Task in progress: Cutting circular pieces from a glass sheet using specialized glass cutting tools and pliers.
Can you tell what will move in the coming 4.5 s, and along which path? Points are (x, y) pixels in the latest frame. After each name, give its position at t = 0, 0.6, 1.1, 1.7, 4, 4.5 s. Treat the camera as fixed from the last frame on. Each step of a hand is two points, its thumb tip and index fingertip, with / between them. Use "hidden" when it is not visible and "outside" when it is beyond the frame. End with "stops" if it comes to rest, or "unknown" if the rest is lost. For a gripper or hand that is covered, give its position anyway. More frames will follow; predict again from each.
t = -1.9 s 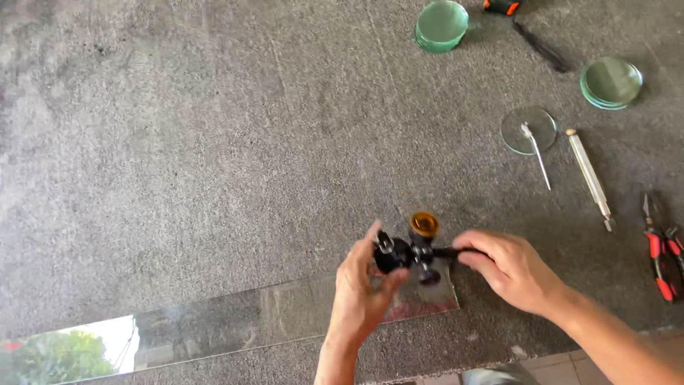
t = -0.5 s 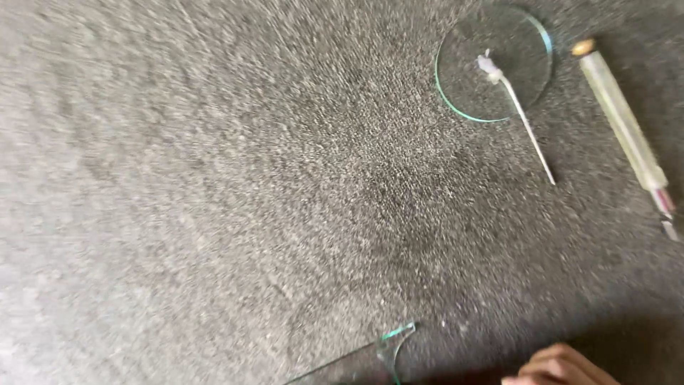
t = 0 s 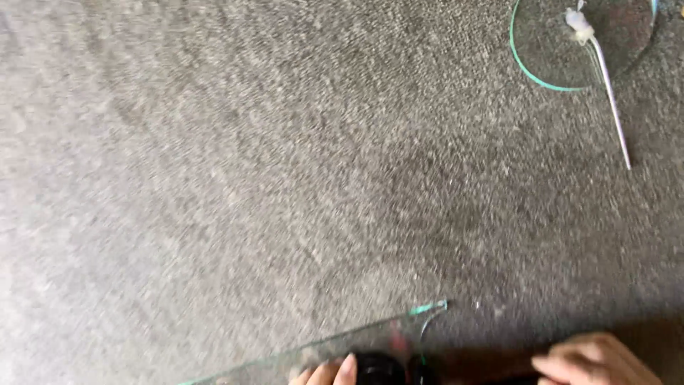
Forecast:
black circle glass cutter with orange knob: (393, 372) (425, 346) (428, 350) (415, 368) hidden (415, 351)
left hand: (354, 364)/(349, 354) outside/(377, 331) outside/(370, 349) outside/(369, 341) unknown
right hand: (581, 357)/(585, 347) (536, 323)/(527, 313) (544, 329)/(537, 319) outside unknown

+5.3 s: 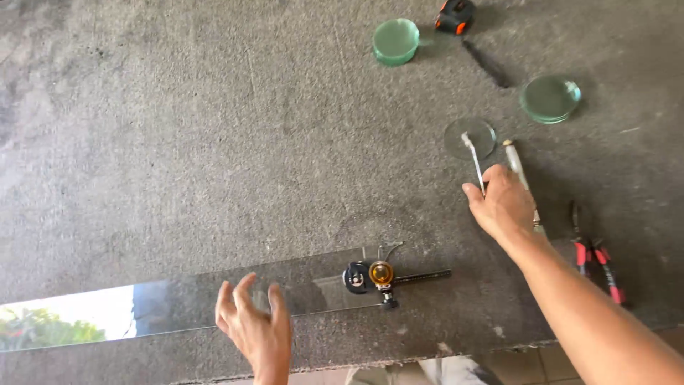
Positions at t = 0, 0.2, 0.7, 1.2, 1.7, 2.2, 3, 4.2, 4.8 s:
black circle glass cutter with orange knob: (381, 279) (381, 279) (381, 279) (381, 279) (381, 279) (381, 279) (381, 279) (381, 279) (374, 308)
thin white oil swab: (474, 163) (448, 163) (415, 162) (356, 253) (344, 243) (301, 279) (358, 303) (468, 136) (468, 136)
left hand: (276, 288)/(251, 280) (240, 262)/(204, 263) (224, 248)/(184, 251) (224, 248)/(179, 251) (225, 244)/(180, 247) (227, 240)/(183, 239) (233, 238)/(195, 237) unknown
right hand: (472, 187)/(489, 183) (464, 189)/(471, 189) (444, 183)/(448, 184) (403, 252)/(388, 246) (382, 242)/(378, 237) (333, 296)/(339, 294) (374, 327)/(376, 326) (418, 297)/(415, 279) unknown

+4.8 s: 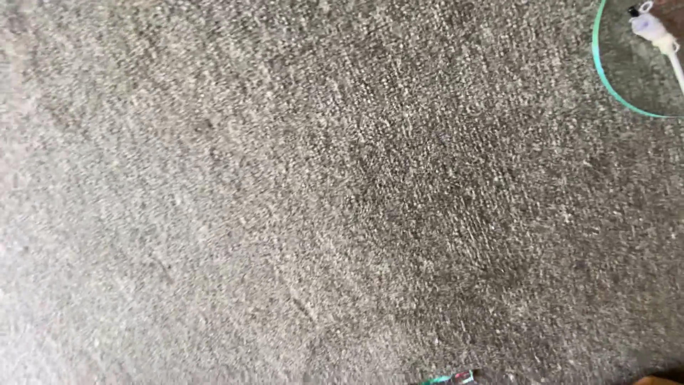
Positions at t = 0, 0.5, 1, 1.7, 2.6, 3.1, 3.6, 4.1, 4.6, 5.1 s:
black circle glass cutter with orange knob: outside outside outside outside outside outside outside outside (321, 132) (310, 148)

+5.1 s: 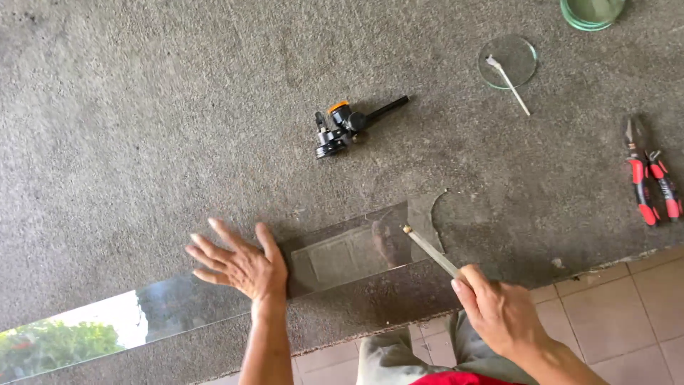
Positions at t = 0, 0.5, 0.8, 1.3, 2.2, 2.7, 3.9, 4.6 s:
silver pen glass cutter with brass cap: (438, 257) (430, 254) (469, 250) (470, 271) (445, 280) (443, 289) (441, 223) (551, 220)
left hand: (259, 224)/(208, 221) (262, 224)/(215, 218) (275, 222)/(230, 217) (285, 215)/(245, 211) (289, 213)/(250, 209) (286, 211)/(248, 208) (290, 208)/(250, 203) (285, 230)/(244, 219)
right hand: (460, 285)/(463, 287) (450, 285)/(461, 286) (458, 285)/(457, 276) (439, 260)/(440, 256) (419, 261)/(423, 258) (420, 266)/(427, 267) (405, 207)/(414, 212) (517, 226)/(501, 219)

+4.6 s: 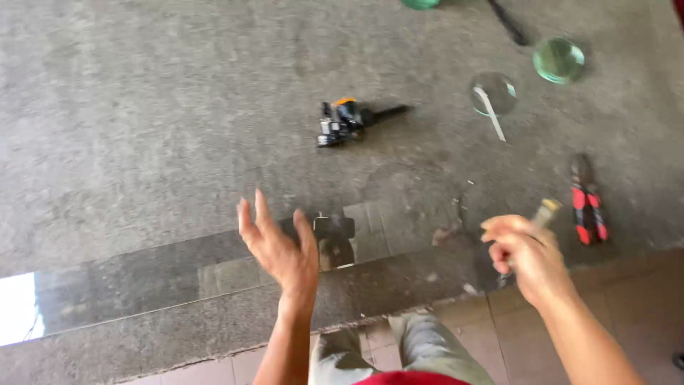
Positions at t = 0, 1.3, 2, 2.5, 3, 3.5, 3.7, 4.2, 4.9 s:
long glass strip: (230, 263) (268, 273) (315, 265) (254, 268) (336, 233) stops
silver pen glass cutter with brass cap: (529, 237) (465, 296) (479, 278) (493, 277) (488, 279) (525, 214) stops
red and black pliers: (586, 201) (586, 201) (586, 201) (586, 201) (586, 201) (558, 227) (550, 232) outside (464, 374)
clear round glass piece: hidden hidden hidden (468, 254) (449, 272) (423, 260) (428, 261) (461, 291) (448, 290)
left hand: (297, 214)/(257, 194) (364, 254)/(378, 258) (358, 256)/(376, 259) (323, 241)/(347, 247) (432, 264)/(430, 270) (411, 261)/(407, 262) (415, 260)/(411, 265) (452, 284)/(445, 255) (440, 291)/(425, 258)
right hand: (504, 240)/(491, 233) (463, 290)/(456, 300) (457, 258)/(450, 281) (463, 270)/(479, 295) (472, 300)/(471, 302) (532, 239)/(561, 231) (536, 246)/(558, 239) outside outside

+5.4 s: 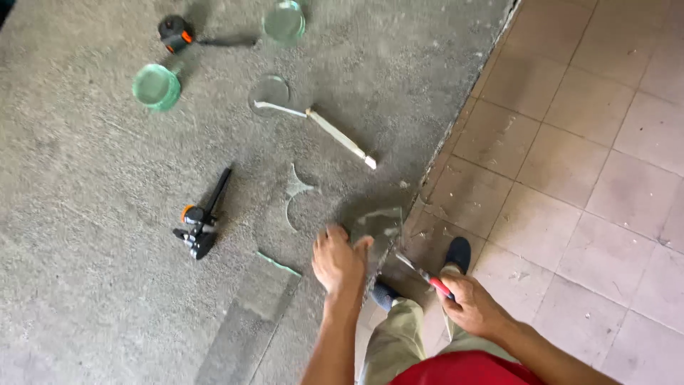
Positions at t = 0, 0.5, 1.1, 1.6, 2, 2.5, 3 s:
red and black pliers: (431, 279) (441, 278) (434, 254) (479, 279) (482, 270) (513, 207) (416, 63)
clear round glass piece: (375, 232) (370, 237) (369, 236) (374, 226) (362, 243) (334, 225) (289, 36)
left hand: (371, 242)/(341, 235) (366, 236)/(349, 222) (363, 233)/(331, 208) (372, 230)/(345, 206) (357, 242)/(349, 239) (320, 229)/(325, 228) (287, 47)/(270, 45)
right hand: (444, 298)/(446, 295) (457, 299)/(447, 292) (446, 266)/(445, 260) (495, 291)/(492, 288) (498, 288)/(494, 285) (520, 224)/(518, 217) (430, 93)/(435, 76)

